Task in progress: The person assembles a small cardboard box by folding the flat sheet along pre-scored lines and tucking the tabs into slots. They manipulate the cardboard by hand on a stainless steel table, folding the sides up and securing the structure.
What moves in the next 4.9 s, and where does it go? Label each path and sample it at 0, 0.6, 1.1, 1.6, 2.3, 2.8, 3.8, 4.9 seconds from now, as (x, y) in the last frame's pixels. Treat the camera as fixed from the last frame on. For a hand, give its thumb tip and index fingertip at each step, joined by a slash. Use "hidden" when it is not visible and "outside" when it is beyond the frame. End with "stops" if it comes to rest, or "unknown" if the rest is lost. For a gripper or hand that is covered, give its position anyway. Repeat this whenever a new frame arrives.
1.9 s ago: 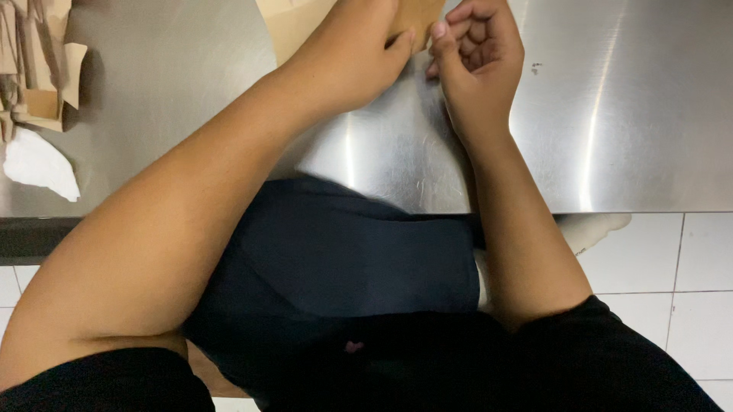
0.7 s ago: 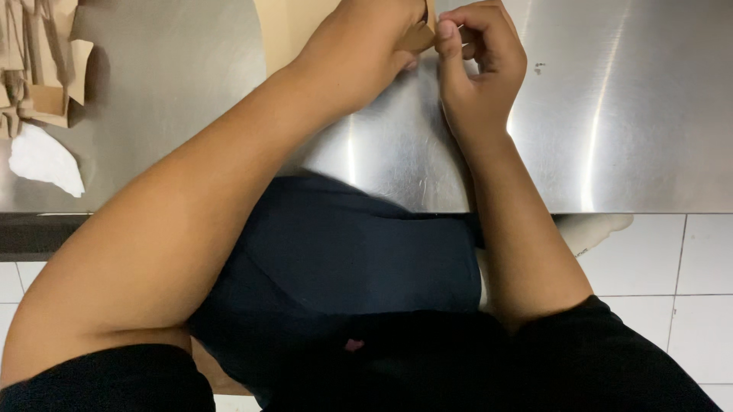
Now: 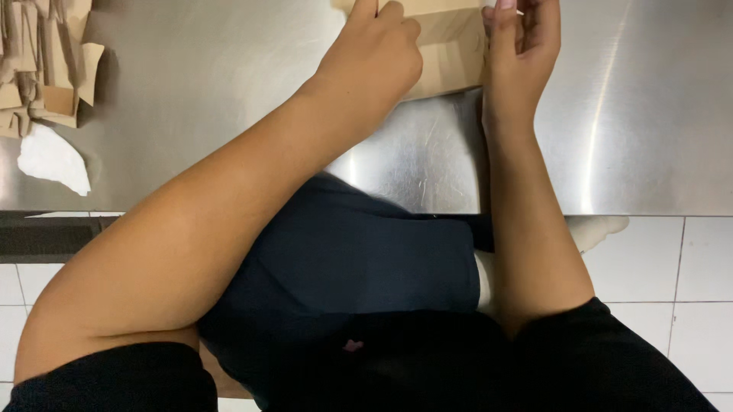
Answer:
small brown cardboard box: (435, 40) outside (435, 15) (434, 16) (419, 20) (437, 25) (425, 30) outside
left hand: (373, 72)/(387, 85) outside outside outside outside outside outside/(435, 2) (452, 19)/(445, 16)
right hand: outside outside (497, 0)/outside (494, 1)/outside (497, 7)/outside (497, 15)/(510, 15) (476, 14)/(488, 32) (468, 16)/(466, 19)

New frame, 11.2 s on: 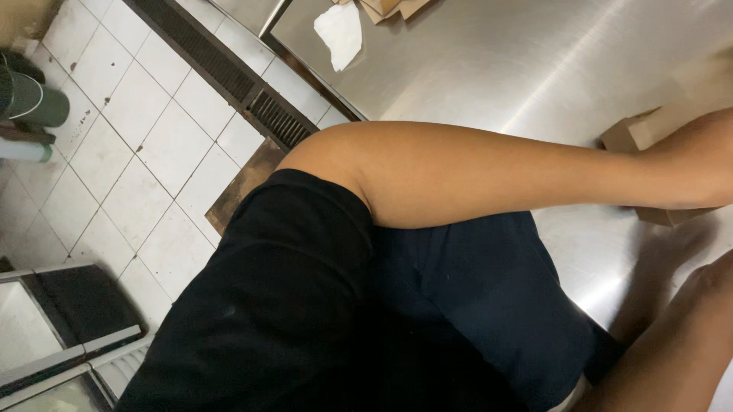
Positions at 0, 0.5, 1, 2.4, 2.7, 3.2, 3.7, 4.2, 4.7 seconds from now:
small brown cardboard box: (670, 126) (696, 104) (731, 105) outside outside outside outside outside outside
left hand: outside (729, 179)/(726, 163) outside outside outside outside outside outside outside

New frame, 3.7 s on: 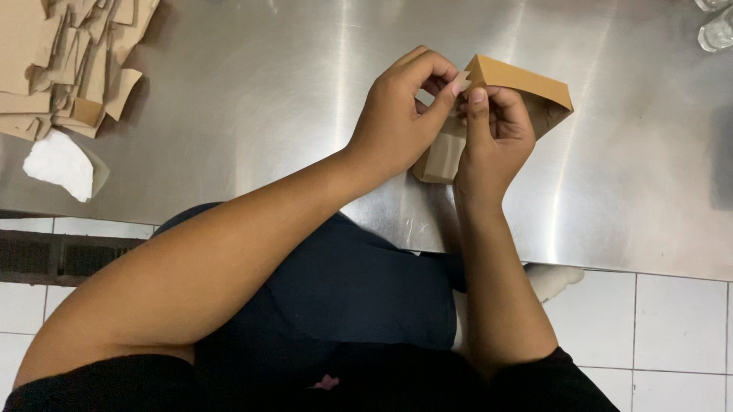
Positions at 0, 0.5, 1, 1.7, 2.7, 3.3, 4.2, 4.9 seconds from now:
small brown cardboard box: (498, 105) (492, 108) (493, 108) (488, 106) (489, 98) (492, 82) (456, 73) (461, 58)
left hand: (458, 84)/(459, 92) (456, 85)/(452, 95) (456, 90)/(447, 102) (454, 105)/(457, 81) (450, 86)/(447, 92) (462, 92)/(445, 92) (416, 51)/(408, 37) (431, 67)/(427, 29)
right hand: (479, 90)/(472, 98) (471, 92)/(466, 103) (469, 94)/(461, 95) (468, 99)/(465, 101) (465, 101)/(466, 102) (467, 100)/(456, 99) (501, 90)/(500, 75) (485, 87)/(507, 67)

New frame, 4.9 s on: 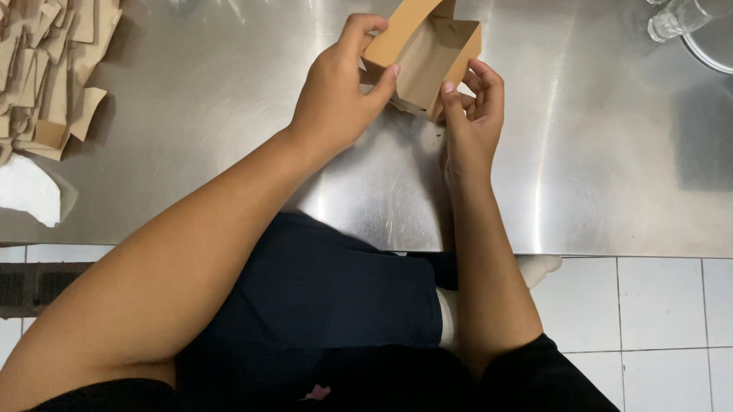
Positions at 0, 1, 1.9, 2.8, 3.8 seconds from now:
small brown cardboard box: (424, 57) (416, 77) (416, 80) (416, 81) (428, 75)
left hand: (395, 68)/(387, 31) (381, 56)/(378, 46) (389, 69)/(395, 51) (379, 91)/(386, 64) (388, 79)/(391, 49)
right hand: (450, 85)/(470, 64) (394, 116)/(449, 54) (397, 118)/(443, 63) (403, 103)/(402, 107) (407, 106)/(405, 112)

